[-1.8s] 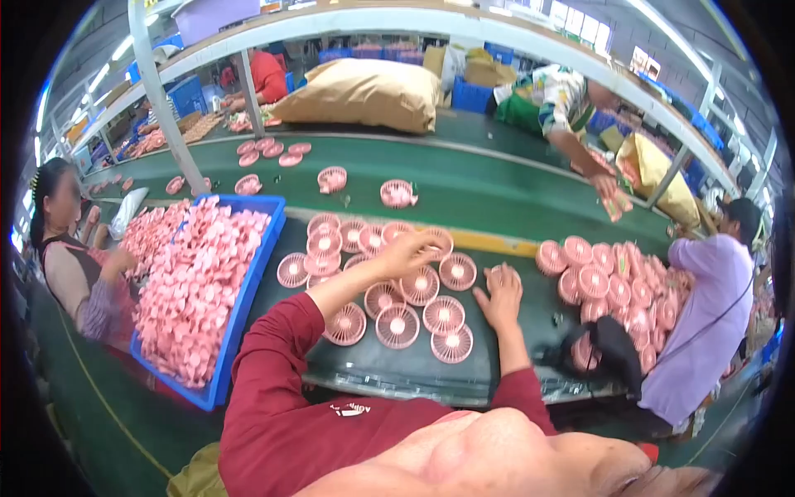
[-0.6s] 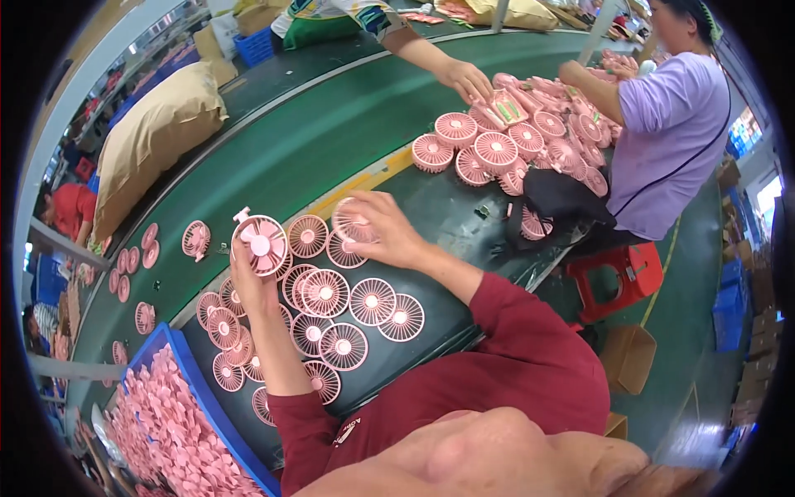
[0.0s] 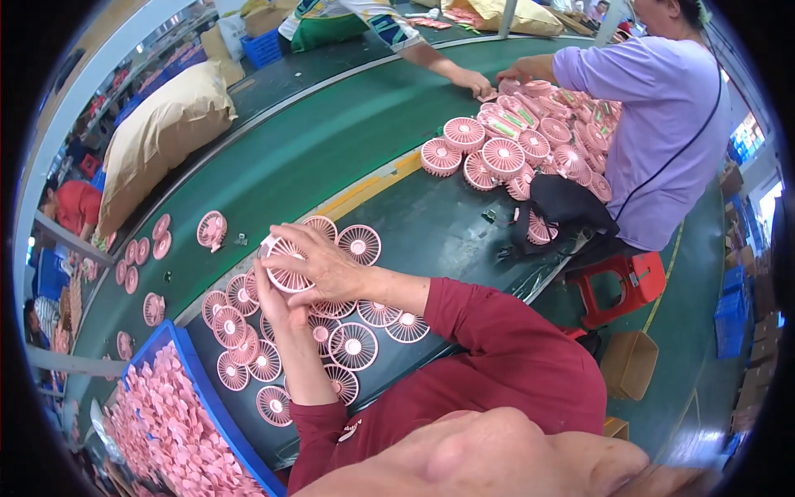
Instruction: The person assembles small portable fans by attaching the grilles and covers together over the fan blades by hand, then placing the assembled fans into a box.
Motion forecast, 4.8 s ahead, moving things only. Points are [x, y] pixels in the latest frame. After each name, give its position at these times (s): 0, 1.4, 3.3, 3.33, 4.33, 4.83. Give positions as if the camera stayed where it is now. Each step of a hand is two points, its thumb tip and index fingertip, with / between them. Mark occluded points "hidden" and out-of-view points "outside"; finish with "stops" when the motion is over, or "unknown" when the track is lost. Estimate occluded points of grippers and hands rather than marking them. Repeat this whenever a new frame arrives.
pink fan body with blades: [281, 266] [356, 147] [406, 125] stops
pink fan body with blades: [212, 229] [212, 229] [282, 275] [283, 274] [320, 173] [357, 153]
pink fan body with blades: [154, 308] [154, 308] [154, 308] [154, 308] [154, 308] [218, 253]
round pink fan grille: [289, 265] [354, 145] [405, 120] stops
round pink fan grille: [318, 232] [318, 232] [287, 271] [288, 270] [322, 170] [358, 149]
left hand: [252, 262]/[269, 246] [251, 227]/[246, 212] [256, 273]/[259, 257] [258, 274]/[261, 260] [281, 225]/[269, 212] [212, 246]/[209, 240]
right hand: [288, 305]/[264, 261] [342, 168]/[348, 139] [291, 299]/[260, 250] [289, 295]/[262, 248] [321, 173]/[329, 141] [364, 273]/[340, 240]

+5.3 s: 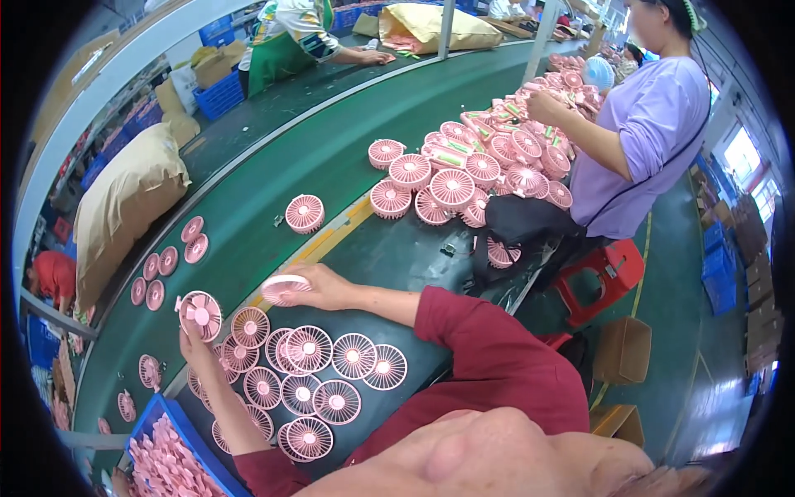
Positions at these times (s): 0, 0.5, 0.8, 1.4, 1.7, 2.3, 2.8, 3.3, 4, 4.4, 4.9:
pink fan body with blades: [200, 316] [248, 352] [244, 363] [245, 320] [287, 228] [317, 193] stops
round pink fan grille: [286, 290] [247, 340] [248, 358] [249, 316] [288, 223] [316, 190] stops
left hand: [184, 320]/[187, 312] [212, 349]/[222, 325] [215, 360]/[221, 337] [252, 342]/[237, 327] [304, 346]/[295, 333] [314, 348]/[300, 332] unknown
right hand: [283, 301]/[277, 286] [248, 348]/[222, 323] [258, 390]/[222, 338] [248, 326]/[235, 295] [284, 254]/[281, 224] [276, 276]/[274, 273] [277, 276]/[275, 272] [277, 277]/[275, 273] [277, 276]/[275, 272] [278, 275]/[276, 272] [265, 229]/[254, 204]

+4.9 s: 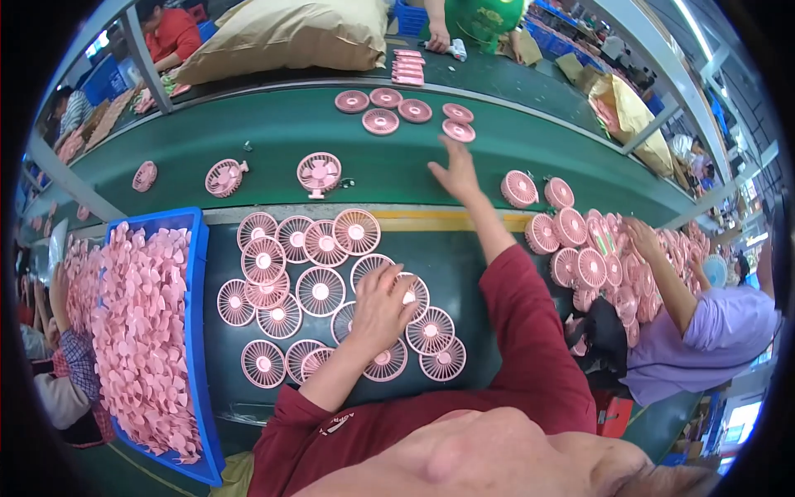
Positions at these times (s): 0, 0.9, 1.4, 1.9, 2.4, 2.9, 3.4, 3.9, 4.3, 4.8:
round pink fan grille: [352, 101] [352, 101] [352, 101] [352, 101] [352, 101] [405, 129] [454, 229] [444, 259] [495, 211] [483, 214]
round pink fan grille: [386, 97] [386, 97] [386, 97] [412, 155] [428, 245] stops
round pink fan grille: [380, 121] [380, 121] [380, 121] [441, 178] [470, 269] stops
round pink fan grille: [415, 111] [415, 111] [450, 105] [443, 162] [463, 313] stops
round pink fan grille: [458, 113] [415, 212] [416, 266] stops
round pink fan grille: [458, 129] [427, 216] [498, 294] stops
left hand: [409, 306]/[409, 280] [416, 307]/[409, 272] [420, 311]/[416, 270] [417, 309]/[413, 269] [417, 310]/[415, 271] [420, 310]/[417, 271] [412, 304]/[413, 269] [404, 304]/[407, 264] [421, 225]/[427, 192] [436, 191]/[438, 170]
right hand: [426, 165]/[436, 138] [437, 228]/[427, 211] [420, 121]/[428, 102] [440, 168]/[440, 166] [417, 140]/[418, 129] [427, 134]/[436, 125] [454, 234]/[462, 221] [426, 258]/[433, 248] [479, 197]/[455, 190] [463, 203]/[452, 197]

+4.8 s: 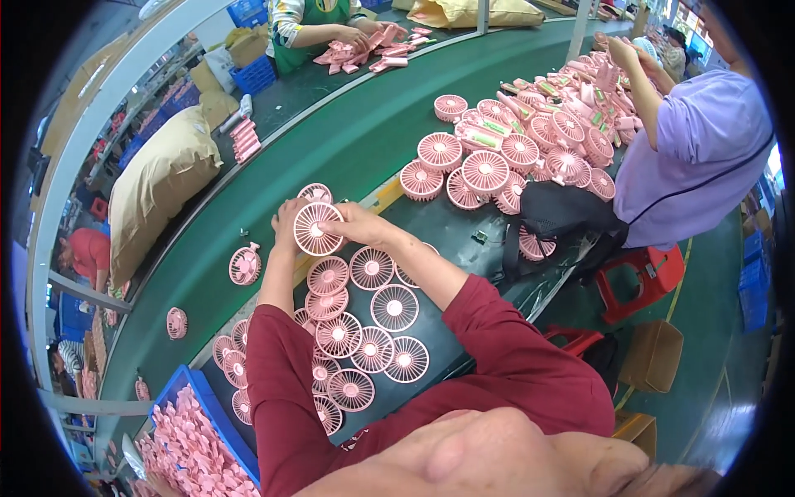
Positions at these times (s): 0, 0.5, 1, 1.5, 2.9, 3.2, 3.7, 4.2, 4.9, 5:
pink fan body with blades: [314, 198] [335, 208] [309, 217] [304, 233] [281, 250] [340, 178] [355, 156] stops
pink fan body with blades: [245, 265] [245, 265] [245, 265] [245, 265] [245, 265] [245, 265] [323, 205] [320, 231] [304, 256] [302, 253]
round pink fan grille: [318, 229] [338, 206] [328, 187] [305, 234] [274, 256] [334, 178] [354, 153] stops
round pink fan grille: [371, 267] [371, 267] [371, 267] [371, 267] [371, 267] [371, 267] [373, 264] [319, 228] [308, 252] [307, 249]
left hand: [317, 219]/[307, 201] [338, 215]/[330, 205] [297, 206]/[291, 200] [302, 244]/[299, 227] [276, 243]/[278, 233] [324, 217]/[312, 210] [298, 210]/[291, 213] [288, 238]/[299, 234] [276, 269]/[280, 256] [283, 269]/[283, 257]
right hand: [315, 224]/[309, 225] [339, 205]/[334, 202] [350, 173]/[345, 177] [320, 222]/[317, 195] [296, 254]/[287, 229] [335, 180]/[351, 151] [370, 274]/[357, 244] [308, 254]/[314, 236] [297, 277]/[290, 243] [298, 273]/[287, 245]

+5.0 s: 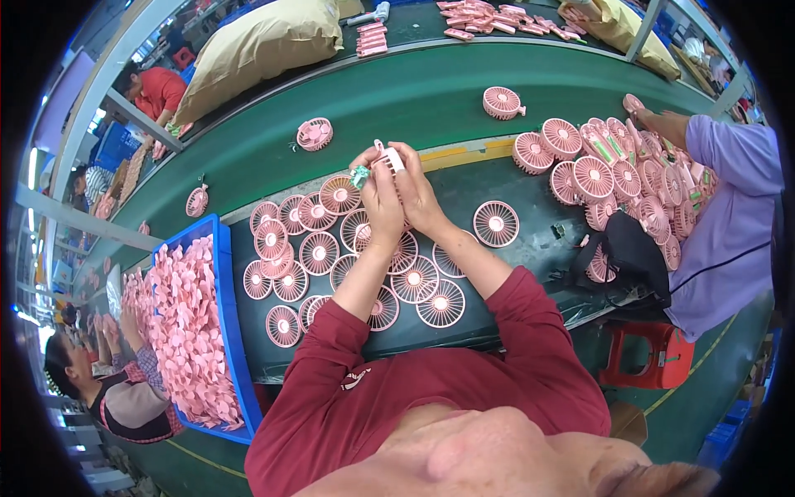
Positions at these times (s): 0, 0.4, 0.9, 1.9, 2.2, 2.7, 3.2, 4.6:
pink fan body with blades: [388, 164] [399, 148] [578, 94] stops
pink fan body with blades: [314, 134] [314, 134] [332, 126] [351, 159] [357, 188] [345, 201] [340, 192] [513, 113]
pink fan body with blades: [197, 201] [197, 201] [197, 201] [197, 201] [197, 201] [197, 201] [197, 201] [259, 168]
round pink fan grille: [409, 193] [409, 193] [399, 189] [389, 151] [371, 176] [352, 197] [348, 188] [514, 110]
round pink fan grille: [395, 162] [405, 147] [578, 95] stops
left hand: [376, 164]/[380, 154] [392, 148]/[379, 136] [321, 130]/[306, 133] [333, 147]/[341, 141] [333, 172]/[354, 161] [319, 184]/[346, 170] [312, 185]/[317, 172] [254, 167]/[238, 158]
right hand: [393, 174]/[391, 145] [402, 137]/[389, 132] [395, 205]/[390, 168] [384, 146]/[377, 139] [367, 170]/[367, 144] [347, 222]/[335, 170] [330, 218]/[338, 161] [409, 227]/[399, 187]

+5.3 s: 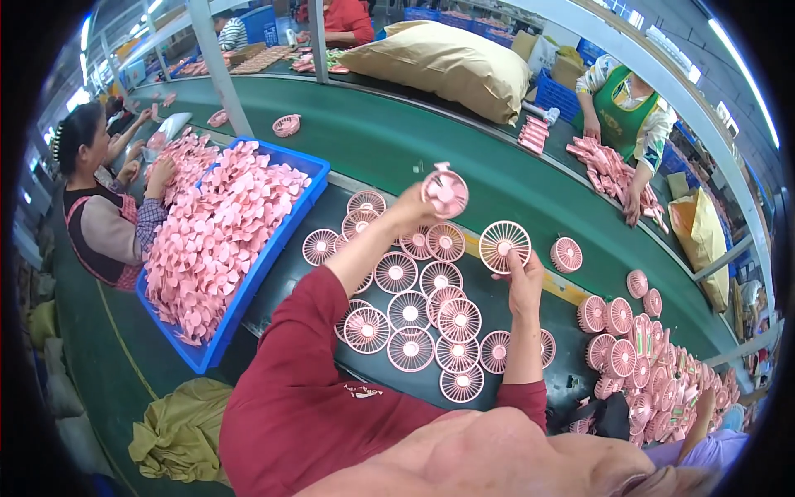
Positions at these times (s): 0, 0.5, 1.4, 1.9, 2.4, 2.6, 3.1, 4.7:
pink fan body with blades: [445, 193] [466, 251] [469, 260] [489, 242] [594, 264] stops
round pink fan grille: [497, 352] [497, 352] [497, 352] [497, 352] [493, 347] [497, 341] [502, 333] [502, 333]
round pink fan grille: [504, 246] [473, 252] [476, 261] [488, 246] [592, 267] stops
left hand: [441, 211]/[441, 188] [446, 225]/[463, 229] [452, 256]/[453, 233] [436, 263]/[437, 245] [358, 321]/[356, 290] [356, 333]/[361, 299] [368, 327]/[377, 293] [398, 271]/[399, 254]
right hand: [509, 249]/[504, 244] [482, 255]/[488, 229] [468, 273]/[469, 233] [461, 241]/[482, 218] [462, 358]/[489, 321] [453, 365]/[475, 331] [472, 349]/[492, 321] [485, 343]/[498, 328]

